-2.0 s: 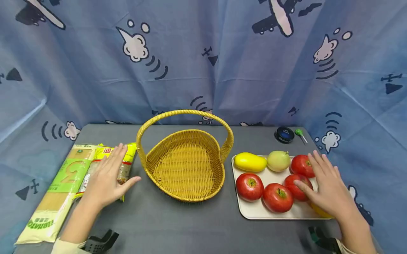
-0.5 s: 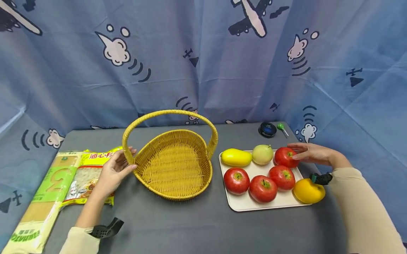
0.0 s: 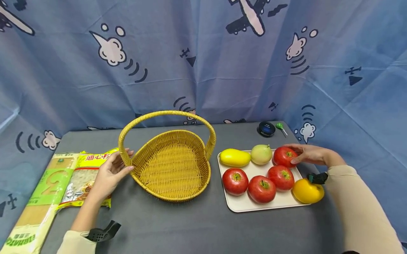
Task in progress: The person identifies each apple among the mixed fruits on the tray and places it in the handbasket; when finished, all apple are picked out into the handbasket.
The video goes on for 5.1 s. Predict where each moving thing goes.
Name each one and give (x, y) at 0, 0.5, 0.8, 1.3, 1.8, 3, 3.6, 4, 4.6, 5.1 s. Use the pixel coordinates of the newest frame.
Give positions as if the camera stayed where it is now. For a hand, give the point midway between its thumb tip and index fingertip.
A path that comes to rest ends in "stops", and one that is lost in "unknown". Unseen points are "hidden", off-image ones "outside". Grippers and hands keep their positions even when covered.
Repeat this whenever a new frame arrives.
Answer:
red apple: (285, 157) (284, 157) (284, 157) (288, 152) (288, 150) (238, 167) (192, 163) (169, 150) (160, 151) (159, 155)
right hand: (292, 154) (291, 155) (290, 155) (294, 150) (294, 148) (246, 163) (200, 159) (176, 148) (167, 147) (166, 151)

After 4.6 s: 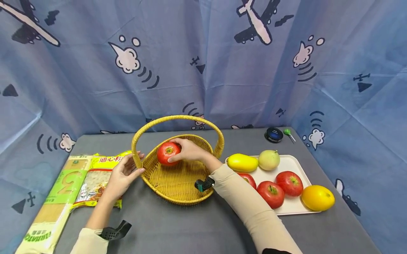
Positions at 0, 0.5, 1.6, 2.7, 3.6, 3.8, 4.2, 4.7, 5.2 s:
right hand: (176, 150) (175, 155) (176, 149) (226, 163) (291, 172) (296, 172) (297, 176) stops

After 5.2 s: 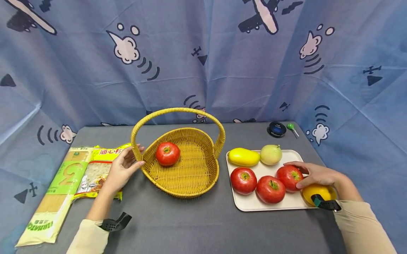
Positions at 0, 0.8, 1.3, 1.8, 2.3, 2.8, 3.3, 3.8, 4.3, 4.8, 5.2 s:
red apple: (289, 178) (291, 168) (279, 165) (247, 168) (212, 164) (193, 154) (189, 147) stops
right hand: (297, 174) (299, 166) (288, 162) (256, 163) (221, 161) (200, 150) (197, 143) (197, 143) (197, 143) (197, 143) (207, 153)

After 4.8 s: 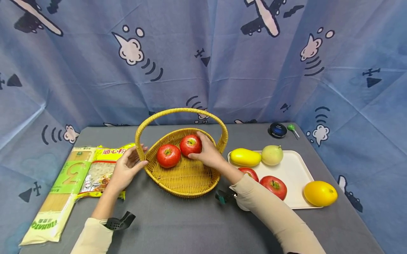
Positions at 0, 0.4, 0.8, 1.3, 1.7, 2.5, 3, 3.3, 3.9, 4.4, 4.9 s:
red apple: (273, 187) (273, 187) (273, 187) (273, 187) (272, 186) (275, 186) (261, 180) (236, 175) (187, 169) (179, 175) (177, 177)
right hand: (200, 143) (210, 153) (238, 163) (275, 173) (279, 183) (281, 184) (270, 179) (243, 176) (193, 167) (184, 173) (184, 175)

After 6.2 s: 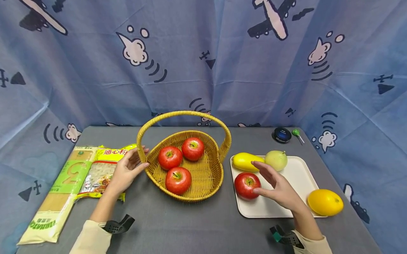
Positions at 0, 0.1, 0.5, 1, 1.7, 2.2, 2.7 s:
red apple: (247, 186) (247, 186) (248, 185) (248, 186) (231, 180) (207, 175) (203, 173)
right hand: (259, 175) (260, 177) (257, 181) (255, 183) (239, 178) (215, 172) (211, 171)

